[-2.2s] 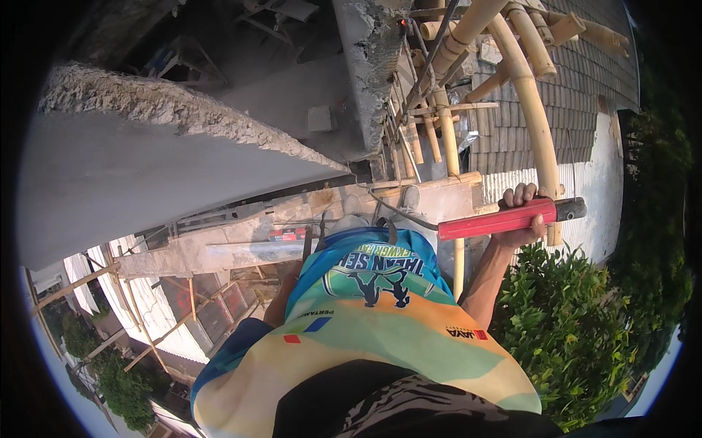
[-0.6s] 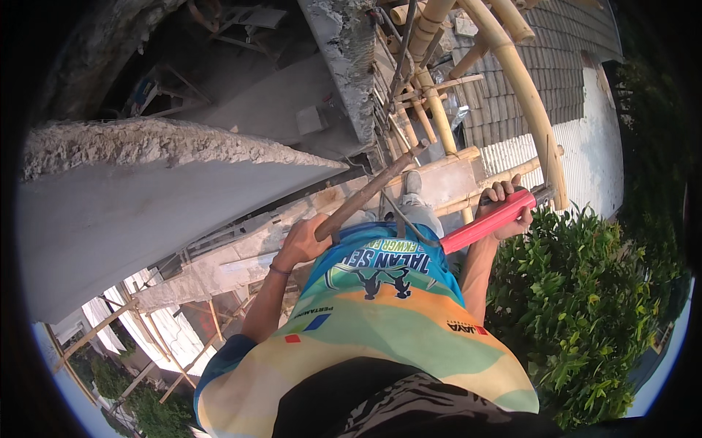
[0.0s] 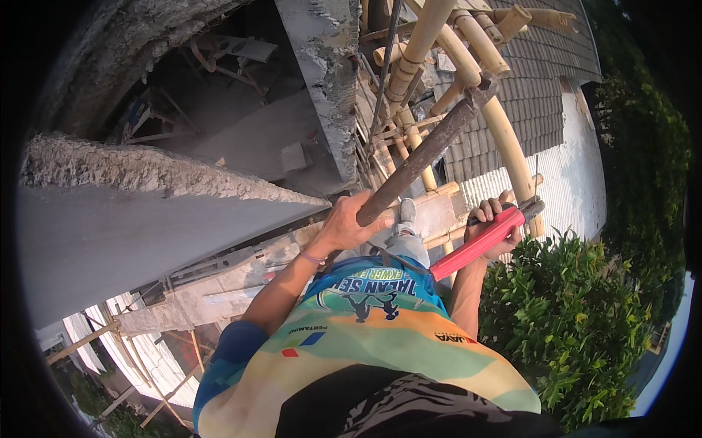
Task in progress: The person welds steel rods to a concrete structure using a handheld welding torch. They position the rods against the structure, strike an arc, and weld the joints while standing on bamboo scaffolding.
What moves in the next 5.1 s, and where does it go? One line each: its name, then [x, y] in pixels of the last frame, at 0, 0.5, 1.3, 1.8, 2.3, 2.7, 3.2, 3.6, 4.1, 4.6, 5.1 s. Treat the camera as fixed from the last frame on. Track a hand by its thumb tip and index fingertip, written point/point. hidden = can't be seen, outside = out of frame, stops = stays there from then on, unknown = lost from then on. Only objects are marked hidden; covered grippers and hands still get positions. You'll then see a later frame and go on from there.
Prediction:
red welding electrode holder: [490, 237] [550, 191] [557, 178] [555, 180] [558, 176] [556, 182] [552, 180] [571, 164] [554, 137] [494, 140] [466, 182]
hammer with rusty pipe handle: [411, 166] [465, 104] [465, 96] [464, 89] [469, 86] [455, 95] [462, 89] [486, 71] [472, 125] [353, 272] [356, 302]
left hand: [393, 222]/[382, 202] [495, 140]/[480, 155] [497, 119]/[492, 125] [494, 94]/[494, 97] [490, 81]/[496, 90] [476, 89]/[480, 105] [487, 83]/[489, 103] [512, 87]/[504, 103] [465, 175]/[440, 171] [368, 284]/[362, 289] [365, 312]/[363, 317]
right hand: [518, 229]/[506, 191] [571, 179]/[554, 142] [577, 170]/[555, 131] [577, 170]/[552, 129] [579, 167]/[553, 125] [577, 174]/[553, 133] [574, 172]/[554, 131] [592, 156]/[570, 115] [571, 122]/[543, 87] [512, 114]/[477, 95] [473, 146]/[443, 146]

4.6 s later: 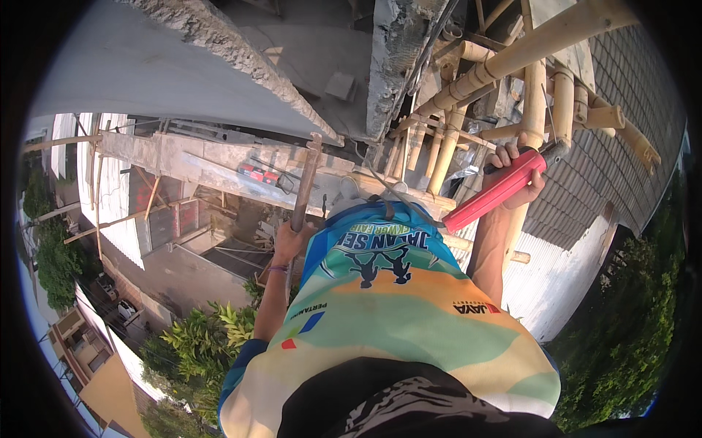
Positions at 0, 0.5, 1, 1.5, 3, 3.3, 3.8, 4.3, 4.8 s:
red welding electrode holder: [506, 184] [455, 200] [456, 190] [456, 204] [443, 197] [443, 201] [454, 210] [450, 198] [460, 189]
hammer with rusty pipe handle: [303, 203] [296, 236] [337, 265] [349, 258] [324, 197] [324, 197] [313, 187] stops
left hand: [312, 224]/[305, 225] [299, 249]/[295, 253] [350, 272]/[350, 276] [360, 265]/[356, 270] [325, 191]/[316, 196] [329, 195]/[317, 199] [322, 224]/[318, 228] [254, 123]/[245, 119] outside
right hand: [539, 175]/[521, 136] [485, 175]/[458, 155] [457, 167]/[452, 173] [449, 189]/[450, 193] [441, 186]/[441, 191] [442, 188]/[440, 192] [453, 192]/[454, 197] [452, 179]/[452, 185] [470, 173]/[478, 171]

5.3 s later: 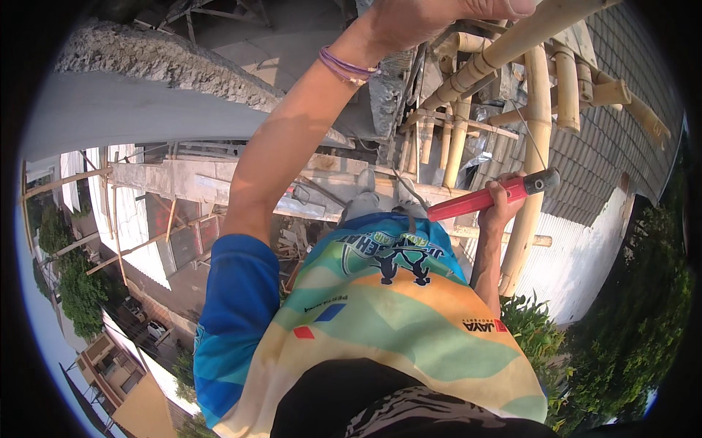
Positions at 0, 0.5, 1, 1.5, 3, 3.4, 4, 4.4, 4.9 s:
red welding electrode holder: [494, 195] [486, 196] [492, 175] [483, 165] [486, 169] [481, 165] [478, 163] stops
left hand: [528, 7]/outside [559, 0]/outside [568, 6]/[533, 3] [575, 9]/[538, 6] [570, 22]/[533, 14] [570, 20]/[533, 12] [573, 20]/[532, 9] stops
right hand: [494, 184]/[512, 173] [467, 192]/[492, 173] [475, 176]/[498, 146] [466, 168]/[489, 134] [467, 170]/[490, 136] [462, 167]/[487, 134] [459, 166]/[484, 132] stops

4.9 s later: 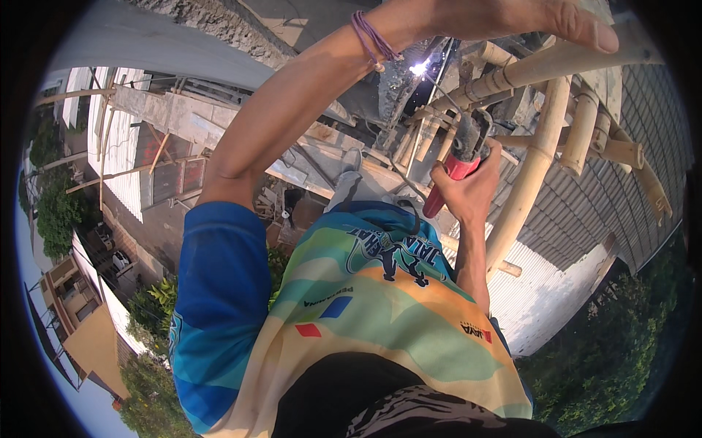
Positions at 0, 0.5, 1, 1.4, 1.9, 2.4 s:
red welding electrode holder: [460, 168] [459, 165] [458, 163] [457, 162] [495, 224] [500, 242]
right hand: [440, 162]/[477, 137] [439, 162]/[474, 139] [437, 160]/[475, 135] [438, 160]/[475, 136] [490, 209]/[524, 213] [503, 227]/[530, 241]

